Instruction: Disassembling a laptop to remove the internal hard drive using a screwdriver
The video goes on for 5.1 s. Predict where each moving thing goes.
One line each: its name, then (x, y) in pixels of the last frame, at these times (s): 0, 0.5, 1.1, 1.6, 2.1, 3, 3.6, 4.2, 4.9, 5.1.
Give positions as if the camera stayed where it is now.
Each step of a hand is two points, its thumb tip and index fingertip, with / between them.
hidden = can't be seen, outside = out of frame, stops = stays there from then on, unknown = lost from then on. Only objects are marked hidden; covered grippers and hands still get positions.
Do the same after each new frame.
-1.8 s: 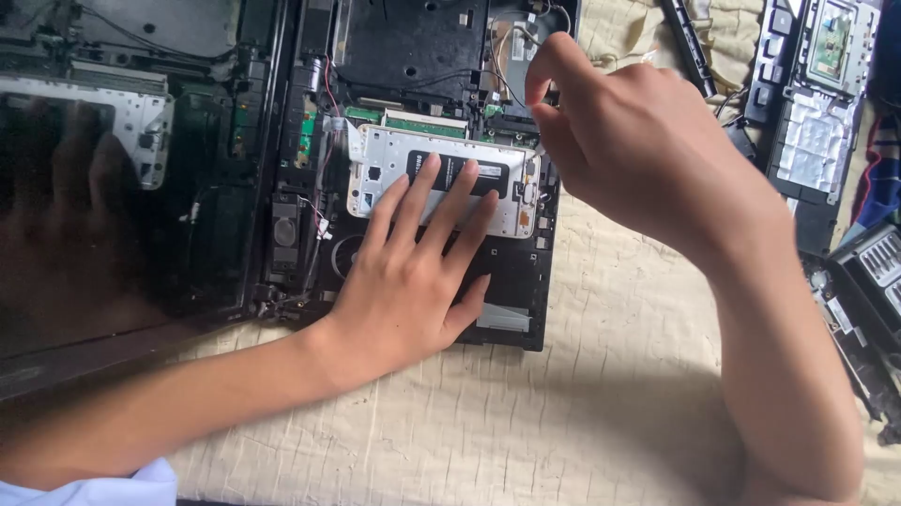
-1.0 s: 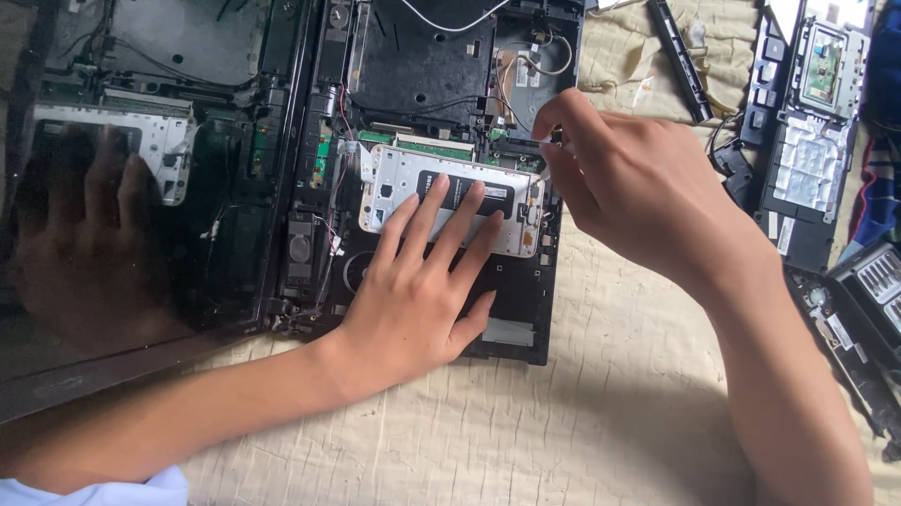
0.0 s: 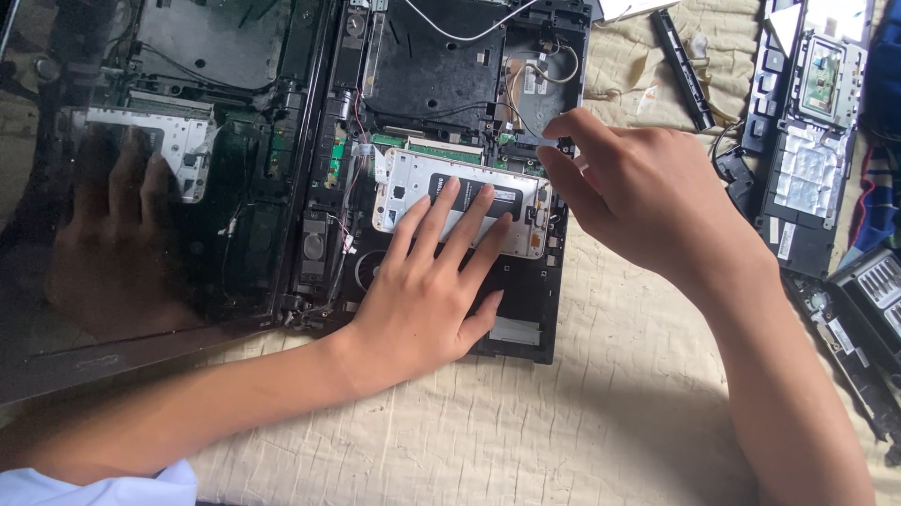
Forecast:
right hand: (548, 157)/(554, 142) (563, 153)/(564, 159) (557, 156)/(564, 162) (565, 162)/(556, 154) (568, 169)/(565, 156) (558, 173)/(554, 154) (548, 175)/(545, 141) (559, 179)/(544, 135) (545, 153)/(571, 156) (563, 161)/(564, 143)

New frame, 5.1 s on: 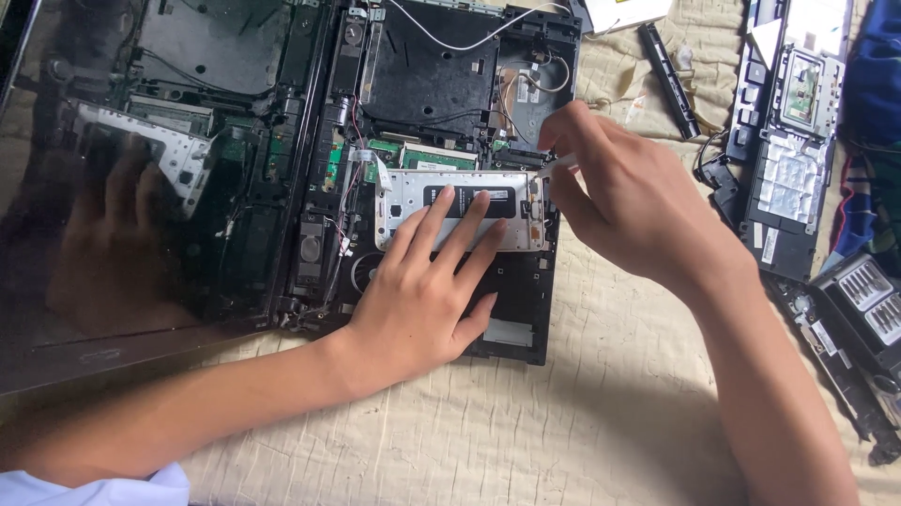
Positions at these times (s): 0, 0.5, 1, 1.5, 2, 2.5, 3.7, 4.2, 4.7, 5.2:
small white-handled screwdriver: (566, 162) (560, 156) (548, 156) (561, 156) (556, 158) (546, 172) (537, 169) (535, 180) (550, 175) (546, 171)
left hand: (498, 297)/(503, 225) (496, 296)/(503, 224) (492, 299)/(505, 232) (496, 296)/(511, 226) (499, 294)/(513, 225) (512, 289)/(525, 226) (499, 277)/(514, 230) (493, 280)/(517, 236) (495, 277)/(518, 237) (497, 273)/(520, 232)
right hand: (555, 167)/(555, 150) (542, 147)/(549, 133) (549, 153)/(549, 156) (563, 166)/(560, 157) (554, 149)/(555, 138) (556, 168)/(566, 188) (555, 157)/(526, 169) (556, 157)/(549, 176) (576, 177)/(560, 189) (577, 180)/(581, 204)

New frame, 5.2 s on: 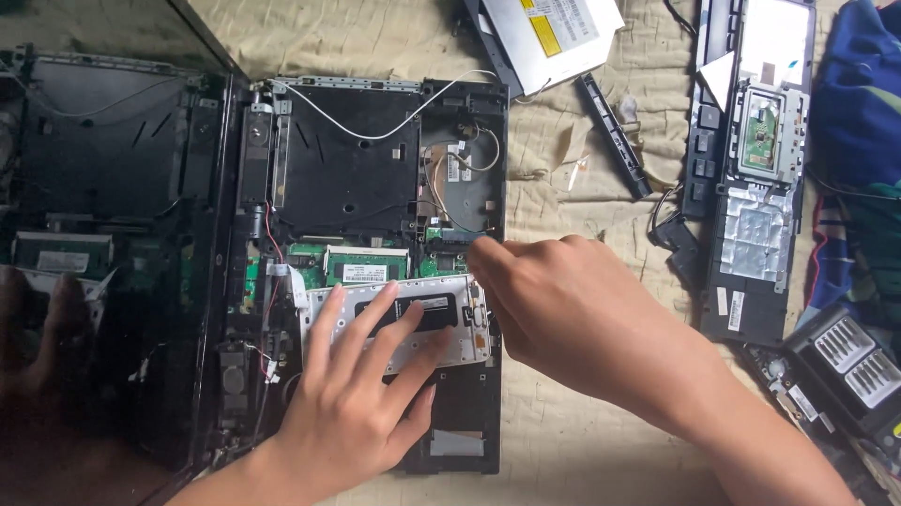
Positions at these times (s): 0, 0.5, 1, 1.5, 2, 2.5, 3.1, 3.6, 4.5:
right hand: (508, 275)/(512, 305) (491, 278)/(496, 286) (485, 274)/(500, 295) (484, 283)/(481, 272) (500, 275)/(501, 297) (509, 273)/(505, 289) (486, 291)/(481, 272) (525, 286)/(503, 288) (493, 285)/(484, 272)

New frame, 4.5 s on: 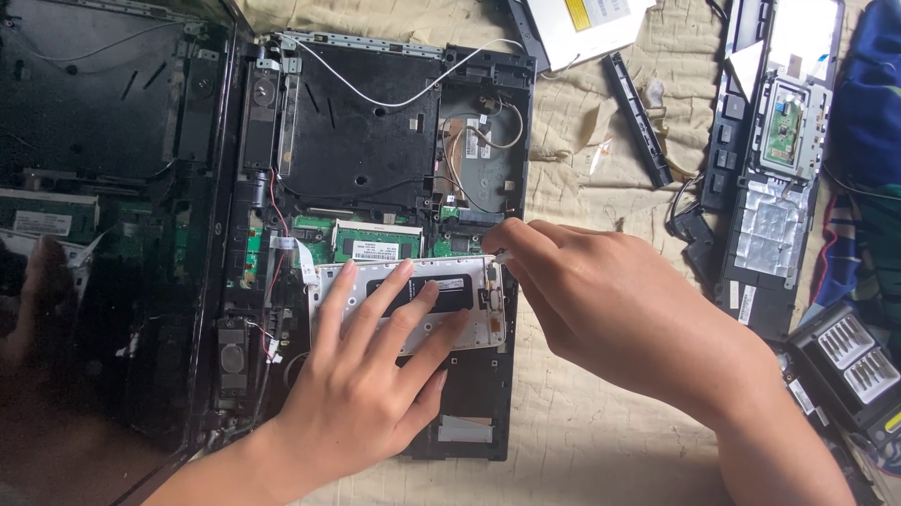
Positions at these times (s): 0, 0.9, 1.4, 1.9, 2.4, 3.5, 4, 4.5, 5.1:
right hand: (514, 272)/(505, 258) (518, 268)/(525, 273) (512, 265)/(525, 272) (512, 267)/(513, 265) (513, 271)/(510, 263) (512, 266)/(519, 260) (510, 263)/(518, 263) (515, 263)/(524, 265) (494, 258)/(512, 269)

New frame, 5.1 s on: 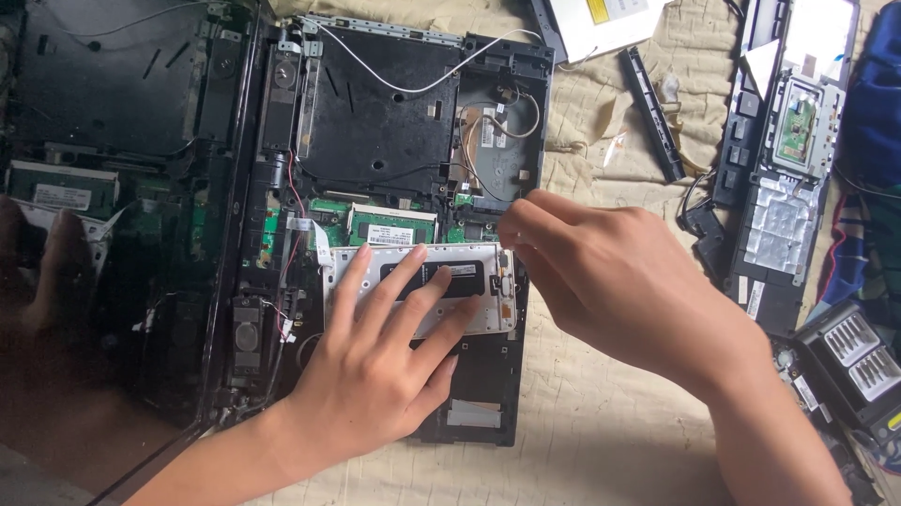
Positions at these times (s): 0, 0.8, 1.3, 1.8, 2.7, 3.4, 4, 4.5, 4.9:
small white-handled screwdriver: (517, 246) (536, 232) (518, 233) (393, 73) (325, 53) (326, 57) (325, 61) (318, 64) (318, 63)
right hand: (509, 246)/(527, 258) (524, 247)/(519, 230) (523, 238)/(502, 222) (352, 55)/(361, 85) (305, 49)/(302, 41) (310, 52)/(312, 59) (309, 54)/(316, 64) (301, 45)/(343, 95) (303, 49)/(304, 67)

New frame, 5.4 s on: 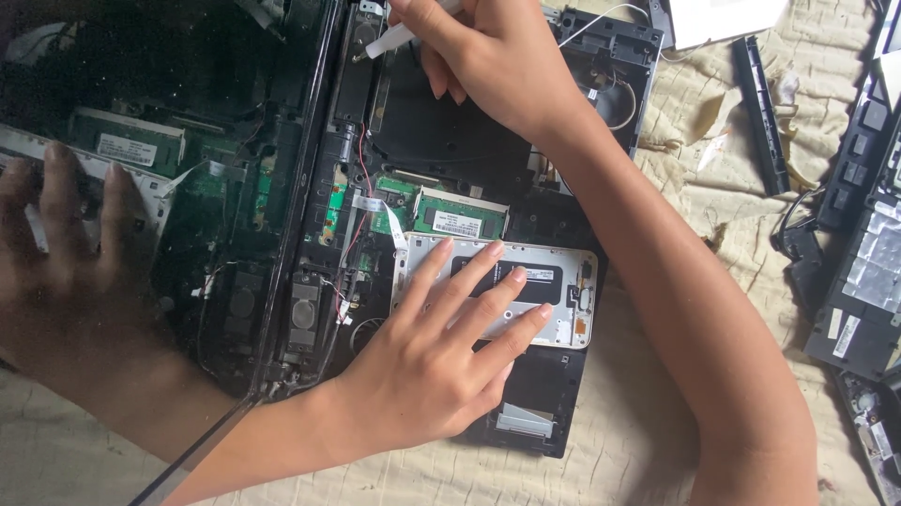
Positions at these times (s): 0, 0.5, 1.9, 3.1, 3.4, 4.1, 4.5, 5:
white smartphone with back cover removed: (493, 291) (492, 291) (505, 302) (527, 313) stops
small white-handled screwdriver: (414, 25) (412, 28) (691, 220) (596, 313) (579, 317) (596, 324) (583, 333) (574, 334)
left hand: (509, 355)/(542, 313) (507, 357)/(541, 314) (511, 363)/(556, 328) (494, 342)/(494, 304) (497, 339)/(500, 331) stops
right hand: (398, 2)/(389, 15) (397, 6)/(389, 20) (666, 199)/(671, 203) (575, 341)/(566, 304) (554, 346)/(545, 310) (588, 349)/(577, 317) (577, 351)/(573, 336) (573, 352)/(550, 338)

